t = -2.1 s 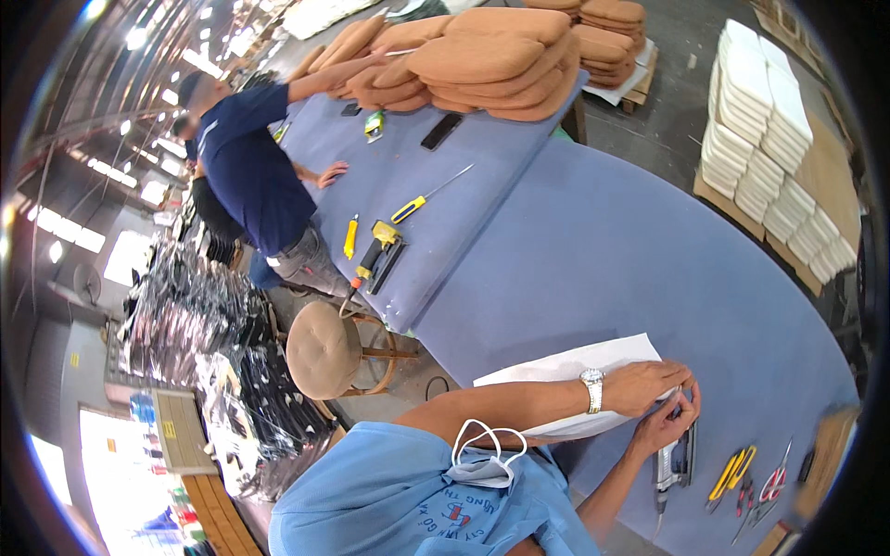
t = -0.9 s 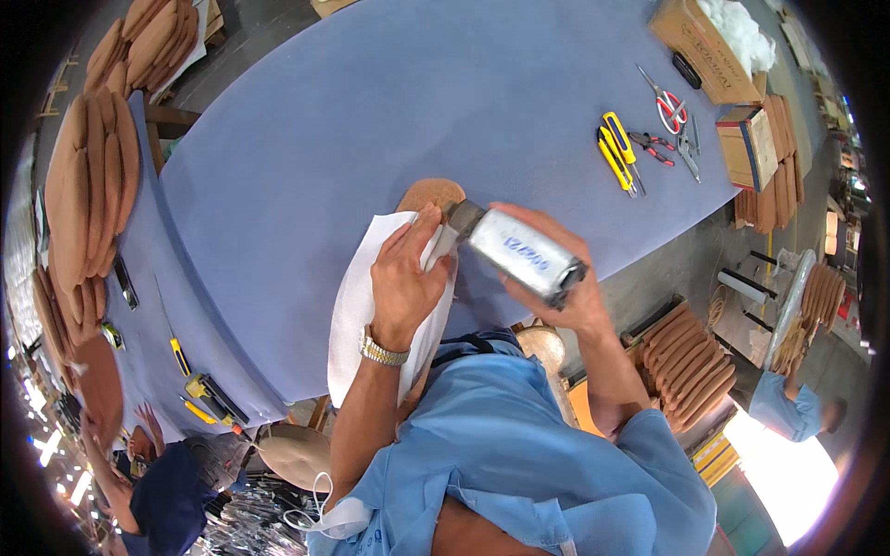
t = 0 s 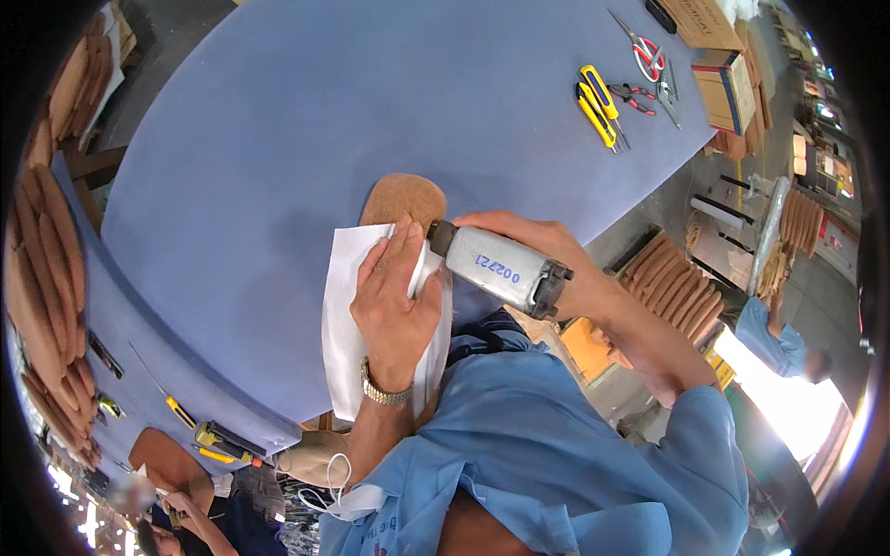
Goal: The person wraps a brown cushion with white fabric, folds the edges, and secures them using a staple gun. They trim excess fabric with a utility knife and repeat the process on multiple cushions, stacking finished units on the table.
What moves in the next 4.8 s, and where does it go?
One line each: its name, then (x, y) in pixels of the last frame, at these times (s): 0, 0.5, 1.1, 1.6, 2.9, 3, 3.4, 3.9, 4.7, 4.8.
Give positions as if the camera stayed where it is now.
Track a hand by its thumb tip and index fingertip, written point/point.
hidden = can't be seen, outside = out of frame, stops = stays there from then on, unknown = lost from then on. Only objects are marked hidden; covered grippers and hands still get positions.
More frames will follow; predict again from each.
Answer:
brown cushion with white fabric: (378, 303) (374, 321) (399, 331) (404, 292) (345, 354) (337, 336) (354, 308) (386, 300) (403, 303) (409, 295)
silver staple gun: (498, 267) (487, 256) (539, 167) (530, 179) stops
left hand: (430, 270)/(416, 226) (428, 262)/(415, 229) (439, 246)/(388, 192) (348, 389)/(344, 381) (345, 382)/(359, 343) (368, 359)/(377, 326) (331, 342)/(341, 300) (365, 349)/(359, 301) (272, 241)/(256, 219) (283, 226)/(265, 205)
right hand: (494, 305)/(461, 220) (492, 297)/(469, 218) (498, 178)/(490, 145) (446, 127)/(410, 157) (409, 427)/(365, 424) (408, 398)/(367, 397) (394, 288)/(379, 241) (379, 277)/(362, 251) (409, 269)/(411, 263) (409, 272)/(410, 266)

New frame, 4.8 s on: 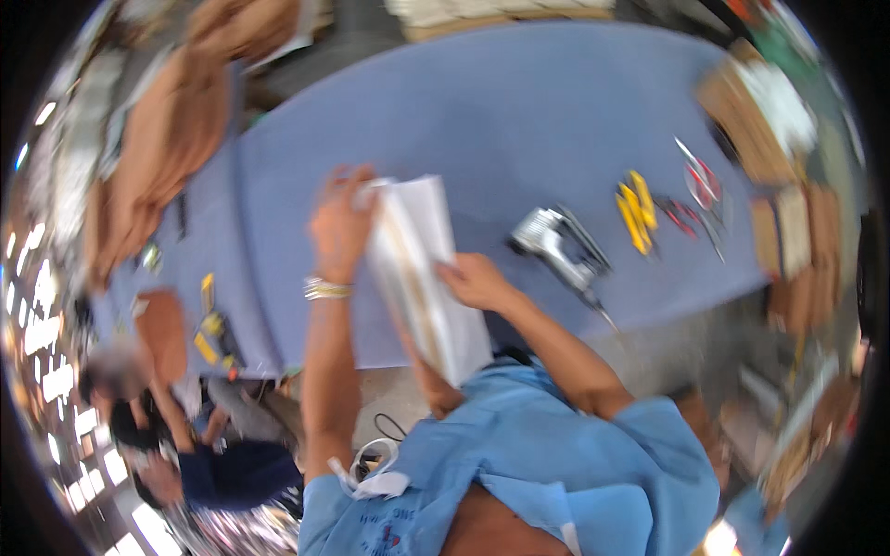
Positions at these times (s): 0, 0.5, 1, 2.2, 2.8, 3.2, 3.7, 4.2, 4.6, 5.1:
brown cushion with white fabric: (424, 282) (420, 279) (404, 273) (403, 277) (402, 283) (399, 278) (404, 283) (404, 281) (400, 280) (376, 288)
yellow utility knife: (631, 220) (634, 216) (570, 198) (400, 215) (406, 226) (416, 224) (417, 221) (425, 227) (416, 230) (381, 245)
left hand: (368, 189)/(365, 172) (364, 189)/(362, 182) (358, 202)/(352, 194) (359, 202)/(354, 201) (359, 204)/(354, 203) (338, 224)/(333, 223) (361, 195)/(345, 189) (368, 220)/(363, 206) (360, 213)/(355, 217) (328, 224)/(325, 226)
right hand: (433, 270)/(438, 273) (637, 232)/(643, 220) (550, 183)/(542, 181) (376, 201)/(373, 182) (378, 211)/(377, 192) (389, 205)/(385, 187) (387, 202)/(385, 186) (393, 209)/(395, 189) (384, 215)/(384, 192) (352, 229)/(351, 206)

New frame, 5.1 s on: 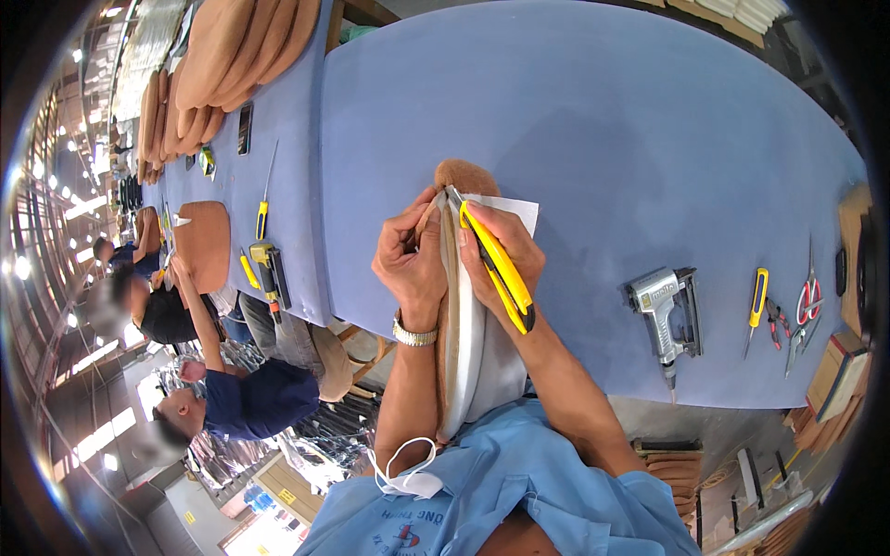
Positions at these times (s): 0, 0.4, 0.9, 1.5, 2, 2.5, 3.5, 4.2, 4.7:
brown cushion with white fabric: (470, 306) (480, 307) (505, 316) (506, 340) (506, 340) (506, 319) (442, 295) (454, 357) (449, 338)
yellow utility knife: (495, 264) (509, 272) (577, 253) (744, 270) (713, 281) stops
left hand: (432, 210)/(428, 211) (458, 225)/(453, 224) (496, 219)/(484, 215) (424, 281)/(432, 274) (587, 399)/(592, 383) (485, 370)/(459, 323) (398, 331)/(405, 304) (434, 347)/(452, 338) (454, 392)/(421, 349)
right hand: (463, 231)/(472, 206) (480, 237)/(489, 215) (545, 220)/(551, 196) (728, 271)/(729, 278) (607, 374)/(595, 342) (669, 383)/(662, 378) (520, 357)/(528, 348) (453, 404)/(430, 391) (428, 353)/(423, 338)

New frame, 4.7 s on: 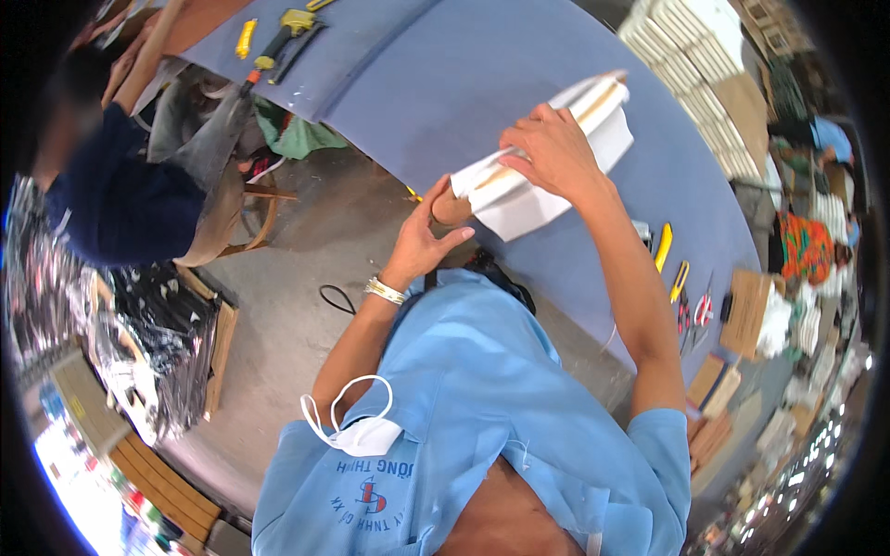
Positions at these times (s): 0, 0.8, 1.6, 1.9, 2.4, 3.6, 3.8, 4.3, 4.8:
brown cushion with white fabric: (535, 160) (566, 151) (529, 160) (551, 158) (543, 156) (555, 160) (557, 163) (555, 172) (552, 162)
yellow utility knife: (663, 246) (663, 246) (663, 246) (655, 246) (688, 271) (548, 206) (546, 207) (559, 213) (559, 199)
left hand: (473, 234)/(446, 180) (499, 192)/(481, 152) (435, 225)/(430, 203) (463, 204)/(442, 197) (466, 197)/(432, 192) (481, 210)/(469, 189) (479, 210)/(467, 188) (485, 218)/(477, 192) (480, 202)/(470, 191)
right hand: (506, 163)/(509, 148) (512, 146)/(518, 131) (540, 176)/(530, 156) (651, 248)/(662, 249) (692, 261)/(690, 256) (531, 186)/(538, 191) (528, 186)/(532, 192) (545, 195)/(542, 200) (544, 179)/(542, 184)

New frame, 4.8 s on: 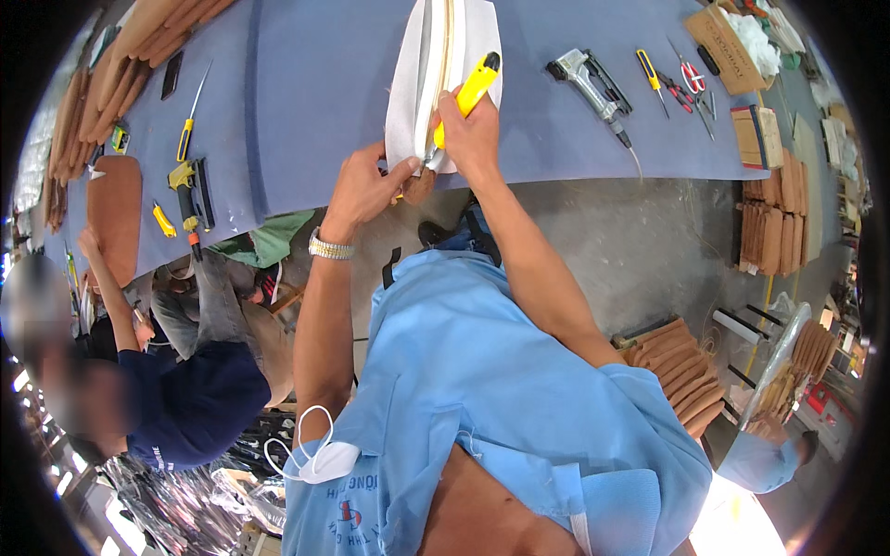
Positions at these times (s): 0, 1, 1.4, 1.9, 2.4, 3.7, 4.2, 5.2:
brown cushion with white fabric: (438, 76) (459, 74) (452, 80) (441, 70) (440, 74) (437, 83) (449, 83) (462, 80)
yellow utility knife: (467, 97) (448, 157) (452, 155) (418, 175) (436, 158) (484, 105) (482, 109) (502, 120)
left hand: (416, 159)/(405, 158) (427, 149)/(421, 165) (420, 148)/(413, 163) (430, 173)/(428, 161) (424, 149)/(425, 156) (417, 171)/(411, 162) (423, 173)/(419, 162) (434, 163)/(435, 153)
right hand: (444, 95)/(448, 99) (449, 168)/(462, 156) (452, 165)/(460, 151) (451, 175)/(448, 159) (453, 159)/(467, 146) (471, 75)/(454, 72) (457, 90)/(450, 102) (484, 97)/(482, 103)

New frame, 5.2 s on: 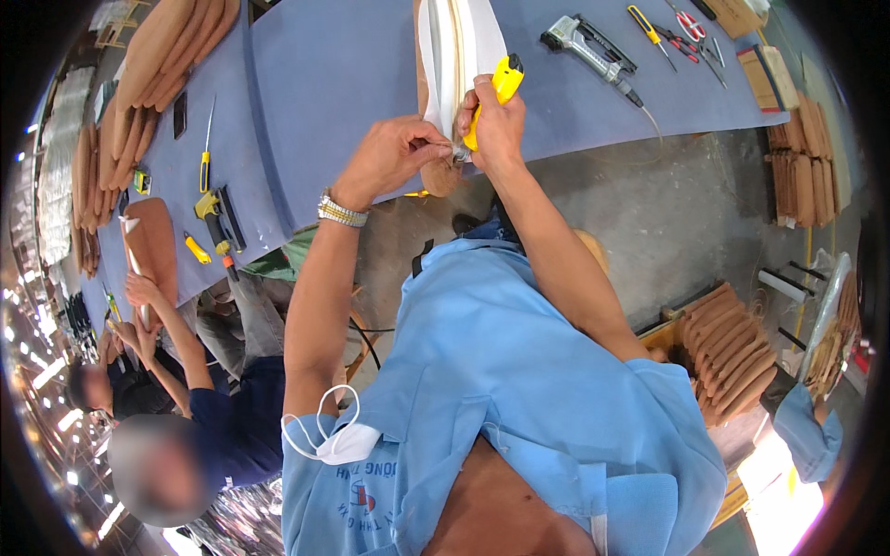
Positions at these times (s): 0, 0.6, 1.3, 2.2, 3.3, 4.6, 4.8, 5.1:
brown cushion with white fabric: (452, 67) (449, 69) (449, 75) (437, 73) (446, 71) (430, 60) (429, 59) (428, 68)
yellow utility knife: (494, 97) (496, 90) (503, 96) (473, 97) (504, 96) (468, 126) (465, 123) (460, 75)
left hand: (441, 152)/(441, 143) (440, 143)/(438, 148) (439, 147)/(441, 151) (411, 149)/(415, 152) (410, 147)/(417, 149) (432, 167)/(430, 149) (427, 166)/(424, 157) (425, 169)/(418, 162)
right hand: (478, 80)/(477, 86) (476, 82)/(474, 90) (483, 83)/(482, 93) (452, 84)/(454, 93) (494, 72)/(492, 79) (439, 118)/(432, 121) (437, 111)/(431, 113) (432, 63)/(432, 65)

